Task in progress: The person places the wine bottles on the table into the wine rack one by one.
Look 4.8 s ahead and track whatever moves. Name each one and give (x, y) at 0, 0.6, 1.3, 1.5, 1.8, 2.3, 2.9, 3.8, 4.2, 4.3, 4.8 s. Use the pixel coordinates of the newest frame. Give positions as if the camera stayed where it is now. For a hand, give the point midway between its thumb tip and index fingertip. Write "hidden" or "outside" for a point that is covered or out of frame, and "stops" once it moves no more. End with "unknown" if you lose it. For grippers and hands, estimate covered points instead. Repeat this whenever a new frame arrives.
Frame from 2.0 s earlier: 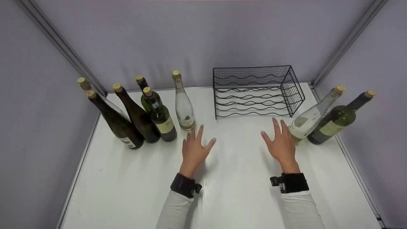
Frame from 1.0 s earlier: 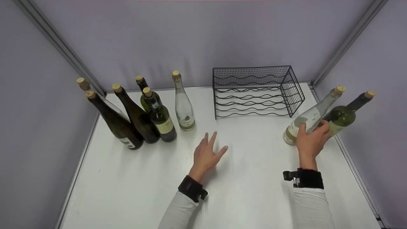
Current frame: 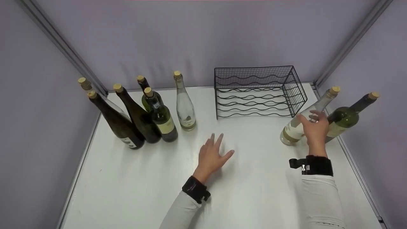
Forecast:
clear glass wine bottle with cork: (308, 118) (283, 119) (258, 126) (257, 127) (257, 127) (255, 127) (245, 132) (250, 134) (250, 133) (250, 133) (243, 134)
left hand: (227, 142) (230, 143) (233, 143) (233, 142) (234, 141) (233, 140) (233, 134) (232, 140) (234, 148) (234, 149) (229, 150)
right hand: (305, 111) (278, 113) (256, 120) (253, 121) (251, 122) (246, 124) (239, 130) (239, 139) (239, 141) (239, 142) (247, 141)

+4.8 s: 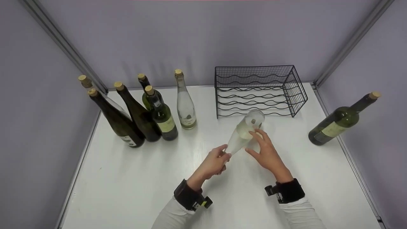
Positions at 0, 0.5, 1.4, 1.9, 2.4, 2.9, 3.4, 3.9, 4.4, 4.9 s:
clear glass wine bottle with cork: (243, 134) (233, 129) (225, 122) (226, 117) (226, 114) (227, 114) (226, 112) stops
left hand: (229, 149) (223, 147) (222, 142) (225, 137) (224, 133) (225, 134) (226, 130) (225, 131) (227, 127) (225, 127)

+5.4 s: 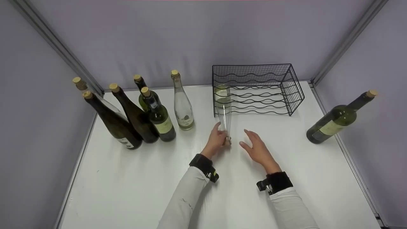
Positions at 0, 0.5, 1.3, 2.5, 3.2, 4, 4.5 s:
left hand: (222, 126) (224, 127) (225, 127) (226, 126) (222, 123) (210, 129) (193, 132)

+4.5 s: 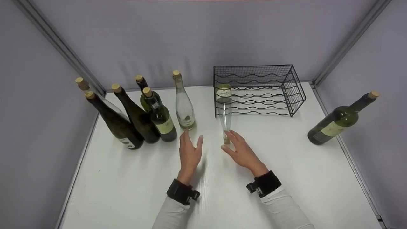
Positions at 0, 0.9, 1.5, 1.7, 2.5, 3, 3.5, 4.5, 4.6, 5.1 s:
green wine bottle with pale label: (162, 117) (162, 117) (161, 118) (161, 118) (164, 119) (167, 122) (173, 125) (200, 135) (201, 136) (204, 141)
left hand: (194, 132) (163, 131) (162, 126) (162, 124) (164, 125) (166, 125) (171, 126) (193, 132) (194, 133) (200, 141)
right hand: (223, 139) (207, 143) (203, 145) (202, 145) (205, 145) (204, 144) (206, 140) (224, 133) (224, 137) (227, 149)

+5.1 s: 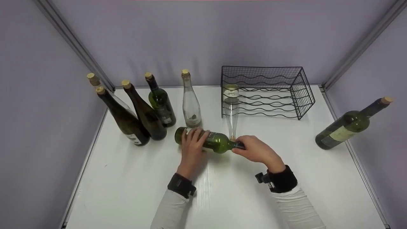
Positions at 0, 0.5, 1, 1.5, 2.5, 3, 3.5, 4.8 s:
green wine bottle with pale label: (210, 141) (212, 145) (218, 145) (223, 141) (258, 135) (266, 135) (268, 132) (260, 119)
left hand: (206, 140) (208, 143) (213, 144) (220, 142) (224, 143) (229, 142) unknown
right hand: (233, 150) (233, 151) (238, 153) (246, 152) (278, 152) (284, 152) (284, 151) (267, 139)

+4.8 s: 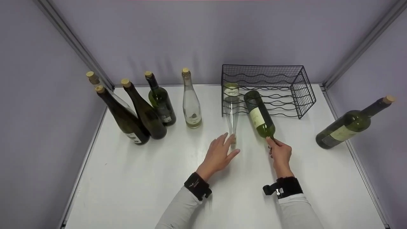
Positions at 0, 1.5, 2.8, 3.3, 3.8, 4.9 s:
green wine bottle with pale label: (261, 118) (252, 108) (252, 106) stops
right hand: (268, 138) (254, 125) stops

